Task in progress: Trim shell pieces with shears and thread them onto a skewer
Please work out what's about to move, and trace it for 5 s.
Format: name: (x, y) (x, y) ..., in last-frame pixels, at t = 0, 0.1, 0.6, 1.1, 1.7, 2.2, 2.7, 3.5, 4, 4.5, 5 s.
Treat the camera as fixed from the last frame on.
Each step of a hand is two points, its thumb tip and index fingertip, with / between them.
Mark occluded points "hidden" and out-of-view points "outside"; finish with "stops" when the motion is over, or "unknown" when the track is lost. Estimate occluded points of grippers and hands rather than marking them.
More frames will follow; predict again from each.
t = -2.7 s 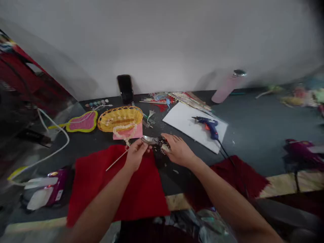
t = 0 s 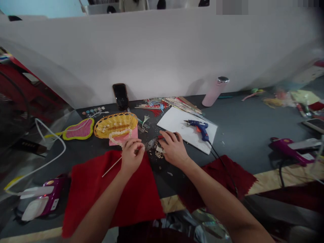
metal pruning shears: (156, 142) (159, 139) (163, 131) (156, 139) (155, 139) (155, 140) stops
left hand: (143, 147)/(145, 147) (144, 146)/(146, 146) (139, 139)/(139, 138) (142, 143)/(141, 140) (143, 143)/(143, 142) (144, 142)/(145, 142) (145, 143)/(146, 144) stops
right hand: (165, 149)/(159, 142) (167, 147)/(161, 140) (170, 142)/(169, 134) (162, 146)/(161, 141) (161, 147)/(161, 140) (160, 147)/(162, 142) (159, 148)/(160, 136) (161, 147)/(161, 144) (165, 149)/(160, 141) (162, 150)/(159, 143) (162, 152)/(158, 141)

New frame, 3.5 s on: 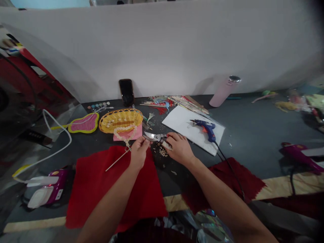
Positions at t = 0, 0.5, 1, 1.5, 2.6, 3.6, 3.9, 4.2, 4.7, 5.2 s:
metal pruning shears: (159, 138) (160, 138) (160, 139) (161, 139) (165, 140) (175, 132) stops
left hand: (150, 139)/(151, 141) (150, 140)/(151, 141) (150, 140)/(152, 141) (151, 141)/(153, 141) (151, 140)/(152, 134) (157, 146)/(160, 144) (169, 160)/(165, 144) (166, 145)/(165, 140) (162, 148)/(165, 143) (153, 151)/(157, 148)
right hand: (165, 145)/(166, 142) (170, 147)/(165, 139) (166, 148)/(164, 141) (166, 150)/(163, 138) (170, 145)/(169, 142) (176, 139)/(178, 135) stops

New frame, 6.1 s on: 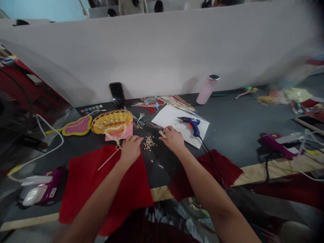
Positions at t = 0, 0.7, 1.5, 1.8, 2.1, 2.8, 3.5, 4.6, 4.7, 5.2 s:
long wooden skewer: (114, 153) (119, 143) (109, 152) (99, 141) (100, 139) (110, 125) (127, 113) (123, 148) (123, 148) (132, 154)
cream beaded loop with tassel: (116, 134) (116, 134) (116, 134) (116, 135) (117, 135) (128, 119) (140, 117) stops
left hand: (137, 143)/(142, 140) (126, 140)/(128, 140) (126, 140)/(126, 138) (110, 133)/(109, 127) (112, 130)/(110, 126) (121, 115)/(120, 113) (139, 108)/(136, 106) (139, 139)/(143, 136) (139, 140)/(143, 135) (137, 136)/(138, 130)
right hand: (161, 138)/(164, 132) (160, 138)/(163, 132) (159, 136)/(162, 134) (159, 136)/(162, 134) (159, 137)/(161, 134) (159, 136)/(162, 134) (162, 132)/(164, 131) (159, 138)/(160, 133) (158, 138)/(160, 133) (158, 135)/(157, 134)

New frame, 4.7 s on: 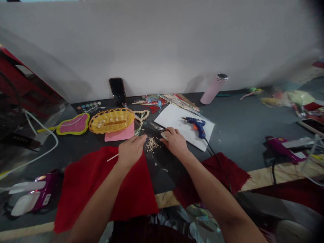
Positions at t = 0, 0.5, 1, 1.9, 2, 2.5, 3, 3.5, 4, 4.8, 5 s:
long wooden skewer: (125, 151) (135, 156) (137, 159) (139, 162) (139, 161) (139, 163) (137, 164) (136, 163) (136, 166) stops
left hand: (143, 142)/(147, 136) (140, 138)/(141, 130) (144, 141)/(145, 135) (149, 144)/(153, 141) (149, 144)/(152, 141) (149, 145)/(151, 144) (151, 144)/(150, 147) (149, 141)/(149, 145) (151, 146)/(151, 149) stops
right hand: (162, 139)/(164, 134) (163, 136)/(161, 135) (158, 144)/(157, 145) (158, 139)/(154, 140) (155, 141)/(153, 141) (154, 141)/(152, 141) (153, 143)/(151, 143) (156, 140)/(153, 139) (153, 144)/(148, 143) (153, 144)/(149, 144) (153, 143)/(151, 146)

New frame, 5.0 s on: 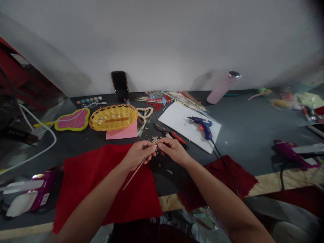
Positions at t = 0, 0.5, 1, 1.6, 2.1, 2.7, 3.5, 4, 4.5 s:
metal pruning shears: (168, 132) (168, 132) (168, 132) (168, 132) (168, 132) (168, 132) (167, 133) (173, 124) (159, 137)
long wooden skewer: (139, 167) (133, 156) (133, 156) (131, 153) (132, 154) (131, 154) (122, 143) (127, 146) (125, 146)
left hand: (157, 147)/(155, 152) (154, 148)/(154, 149) (154, 150)/(155, 151) (153, 149)/(153, 145) (152, 149)/(152, 150) (151, 148)/(151, 149) (129, 136)/(133, 139) (139, 140)/(139, 139) (137, 138)/(137, 138)
right hand: (159, 145)/(156, 147) (159, 147)/(156, 146) (158, 149)/(156, 150) (158, 145)/(159, 149) (158, 146)/(158, 150) (159, 145)/(158, 147) (171, 140)/(174, 137) (170, 134)/(172, 132) (164, 147)/(159, 139)

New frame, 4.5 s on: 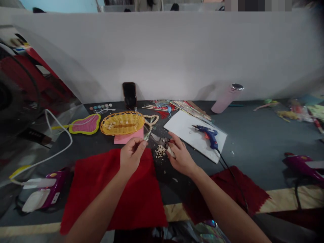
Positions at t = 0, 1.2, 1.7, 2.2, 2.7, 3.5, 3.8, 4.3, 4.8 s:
metal pruning shears: (165, 143) (162, 148) (163, 148) (162, 149) (162, 149) (162, 150) (161, 151) (168, 141) (168, 142)
long wooden skewer: (133, 150) (136, 154) (137, 156) (137, 156) (137, 153) (140, 151) (140, 151) (143, 146) (143, 148)
left hand: (145, 143)/(145, 143) (150, 148)/(150, 149) (150, 149)/(150, 148) (150, 149)/(150, 152) (149, 149)/(150, 152) (151, 150)/(149, 153) (150, 149)/(149, 153) (146, 145)/(148, 144) (146, 145)/(146, 151)
right hand: (170, 153)/(165, 145) (167, 156)/(164, 141) (169, 157)/(164, 143) (166, 156)/(162, 140) (169, 158)/(162, 143) (167, 157)/(162, 140) (168, 158)/(161, 145) (171, 148)/(170, 134) (171, 149)/(168, 135)

